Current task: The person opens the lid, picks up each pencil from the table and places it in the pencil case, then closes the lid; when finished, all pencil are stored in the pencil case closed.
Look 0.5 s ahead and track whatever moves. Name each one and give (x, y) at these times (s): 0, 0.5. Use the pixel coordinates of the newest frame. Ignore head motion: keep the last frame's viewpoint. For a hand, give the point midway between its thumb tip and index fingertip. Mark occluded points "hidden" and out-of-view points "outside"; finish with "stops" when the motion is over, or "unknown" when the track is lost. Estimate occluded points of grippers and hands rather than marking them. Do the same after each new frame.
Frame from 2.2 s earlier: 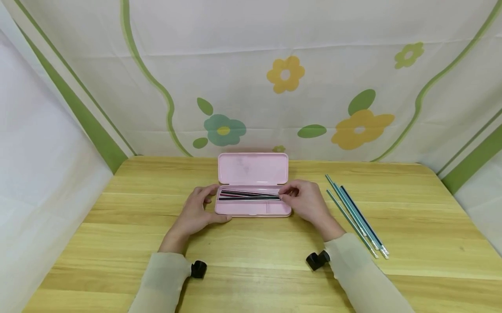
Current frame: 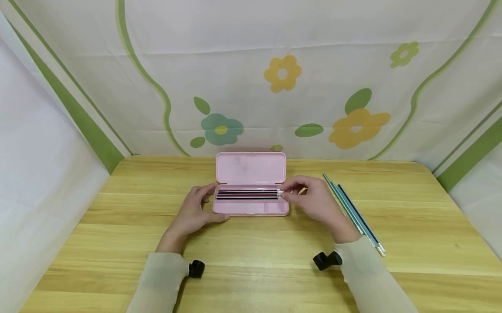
right hand: (283, 194) (302, 205)

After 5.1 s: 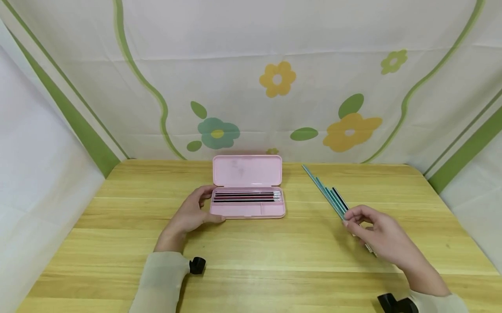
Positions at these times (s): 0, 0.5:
teal pencil: (327, 197) (308, 194)
right hand: (346, 222) (330, 217)

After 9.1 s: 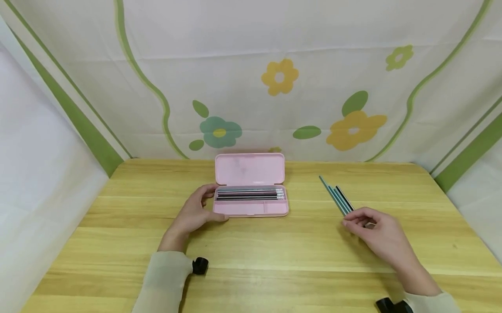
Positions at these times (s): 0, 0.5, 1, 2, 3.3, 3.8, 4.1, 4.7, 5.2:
teal pencil: (339, 206) (339, 206) (339, 206) (337, 205) (331, 209) (332, 203) (326, 205) (316, 205) (300, 199)
right hand: (345, 223) (367, 234) (371, 236) (354, 232) (355, 234) (356, 231) (355, 231) (347, 223) (329, 209)

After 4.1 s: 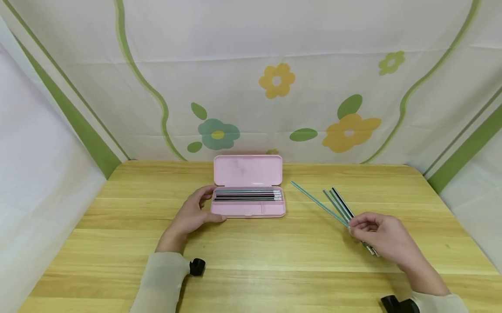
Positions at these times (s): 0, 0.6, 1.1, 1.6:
teal pencil: (322, 206) (312, 206) (297, 200) (279, 198)
right hand: (351, 232) (342, 224) (325, 210) (309, 205)

